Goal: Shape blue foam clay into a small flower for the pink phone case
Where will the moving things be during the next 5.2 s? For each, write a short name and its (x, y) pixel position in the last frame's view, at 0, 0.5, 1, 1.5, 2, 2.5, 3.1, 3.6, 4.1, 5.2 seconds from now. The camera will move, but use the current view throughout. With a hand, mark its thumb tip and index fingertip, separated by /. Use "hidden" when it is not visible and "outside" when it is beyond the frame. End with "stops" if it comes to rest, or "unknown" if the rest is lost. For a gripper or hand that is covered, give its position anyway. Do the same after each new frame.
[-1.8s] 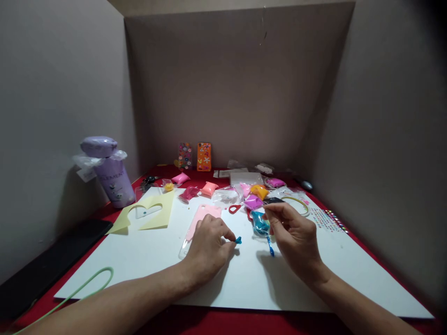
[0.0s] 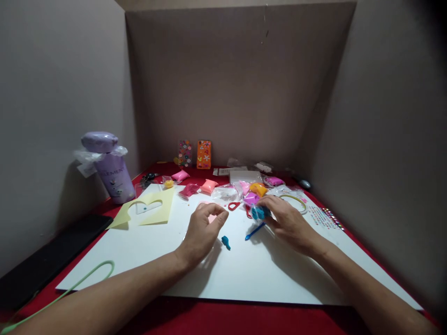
plastic bag of blue clay: (259, 212) (245, 225) (243, 226) (243, 227) (242, 226) (243, 223) (242, 226) (244, 227) (242, 231) (240, 223)
left hand: (228, 212)/(229, 219) (242, 231)/(245, 231) (238, 234)/(235, 230) (235, 231)/(235, 232) (232, 228)/(233, 231) (235, 226)/(237, 224) (239, 233)/(241, 229) (239, 232)/(242, 229) (230, 233)/(236, 234) (233, 231)/(241, 230)
right hand: (267, 216)/(256, 211) (252, 229)/(248, 228) (251, 230)/(243, 226) (251, 232)/(245, 227) (249, 229)/(247, 227) (249, 228)/(247, 225) (251, 230)/(243, 227) (250, 232)/(244, 230) (249, 237)/(241, 234) (246, 231)/(245, 229)

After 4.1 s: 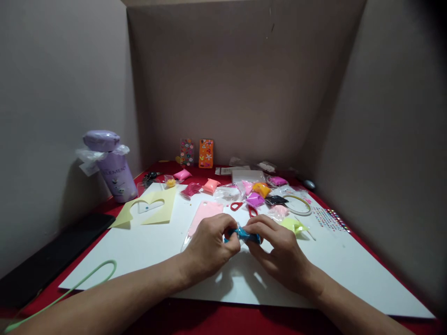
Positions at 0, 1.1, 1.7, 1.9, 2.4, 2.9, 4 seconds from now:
plastic bag of blue clay: (248, 235) (244, 227) (243, 231) (244, 230) (246, 239) (249, 232) (250, 232)
left hand: (233, 234)/(239, 236) (236, 233)/(244, 232) (240, 233)/(241, 235) (240, 232)/(241, 233) (233, 241)/(239, 237) (241, 231)/(245, 230) (242, 231)/(242, 230)

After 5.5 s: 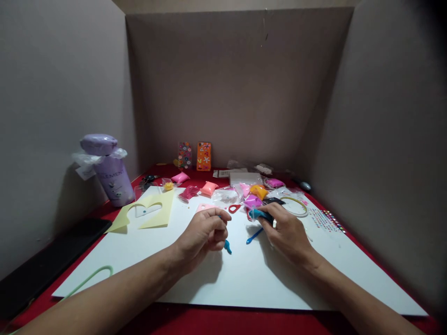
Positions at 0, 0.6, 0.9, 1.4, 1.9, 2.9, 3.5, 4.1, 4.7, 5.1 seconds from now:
plastic bag of blue clay: (259, 214) (253, 223) (250, 221) stops
tiny blue clay bit: hidden hidden hidden (235, 230) (235, 231) (243, 235) (245, 233) (251, 230) (246, 233) (249, 229)
left hand: (227, 229)/(227, 220) (234, 222)/(240, 220) (235, 216)/(236, 225) (238, 226)/(239, 222) (242, 228)/(239, 224) (243, 234)/(237, 217) (243, 236)/(238, 218) (241, 235)/(237, 220) (243, 236)/(238, 220) (241, 229)/(239, 228)
right hand: (262, 216)/(257, 211) (260, 226)/(249, 217) (257, 221)/(250, 212) (254, 226)/(246, 222) (250, 238)/(241, 233) (251, 238)/(245, 236) (255, 239)/(249, 236) (256, 237)/(251, 235) (252, 238)/(250, 239) (255, 232)/(248, 229)

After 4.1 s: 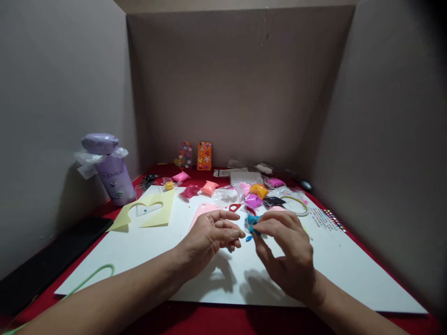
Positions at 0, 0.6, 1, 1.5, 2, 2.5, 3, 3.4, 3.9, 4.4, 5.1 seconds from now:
tiny blue clay bit: (252, 229) (247, 232) (250, 229) (246, 229) (246, 231) (245, 234) (244, 237) (246, 237) (244, 237) (242, 237) (246, 235)
left hand: (243, 234)/(238, 219) (244, 235)/(239, 219) (242, 228)/(240, 227) (245, 231)/(244, 234) (244, 228)/(244, 232) (245, 229)/(242, 241) (244, 225)/(242, 244) (245, 231)/(242, 245) (245, 228)/(241, 242) (245, 229)/(240, 241) (254, 246)/(251, 250)
right hand: (257, 236)/(252, 234) (253, 237)/(251, 238) (256, 231)/(250, 228) (253, 233)/(248, 234) (252, 235)/(249, 238) (255, 235)/(244, 230) (251, 238)/(245, 236) (251, 239)/(248, 234) (250, 237)/(242, 238) (248, 241)/(244, 244) (253, 236)/(252, 241)

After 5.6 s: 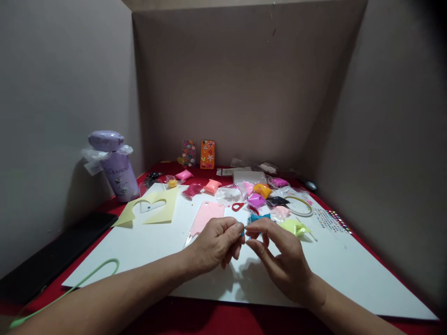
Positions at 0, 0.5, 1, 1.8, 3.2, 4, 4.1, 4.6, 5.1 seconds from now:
left hand: (247, 222)/(242, 244) (246, 222)/(245, 247) (248, 230)/(241, 242) (252, 237)/(250, 249) (250, 226)/(242, 243) (247, 225)/(243, 237) (246, 222)/(242, 236) (244, 220)/(239, 248) (248, 229)/(241, 243)
right hand: (253, 241)/(248, 234) (253, 238)/(248, 235) (252, 243)/(247, 234) (256, 239)/(249, 237) (253, 238)/(244, 228) (254, 234)/(248, 225) (250, 237)/(246, 228) (248, 241)/(244, 237) (249, 240)/(243, 237)

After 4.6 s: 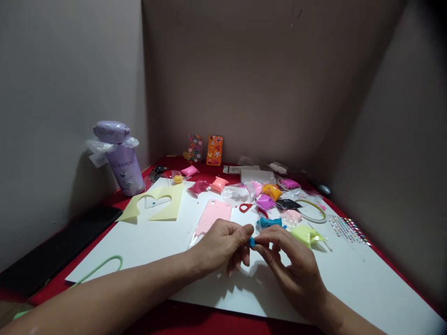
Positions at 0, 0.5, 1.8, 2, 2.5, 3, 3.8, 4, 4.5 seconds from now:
left hand: (259, 227)/(252, 257) (263, 238)/(253, 251) (260, 245)/(254, 249) (258, 252)/(255, 254) (257, 232)/(252, 232) (257, 235)/(253, 228) (261, 240)/(257, 235) (259, 237)/(255, 233) (263, 239)/(254, 229)
right hand: (261, 249)/(257, 245) (262, 248)/(256, 245) (262, 253)/(256, 249) (264, 246)/(261, 246) (268, 234)/(259, 228) (270, 236)/(256, 225) (271, 239)/(260, 232) (270, 243)/(261, 239) (262, 250)/(256, 243)

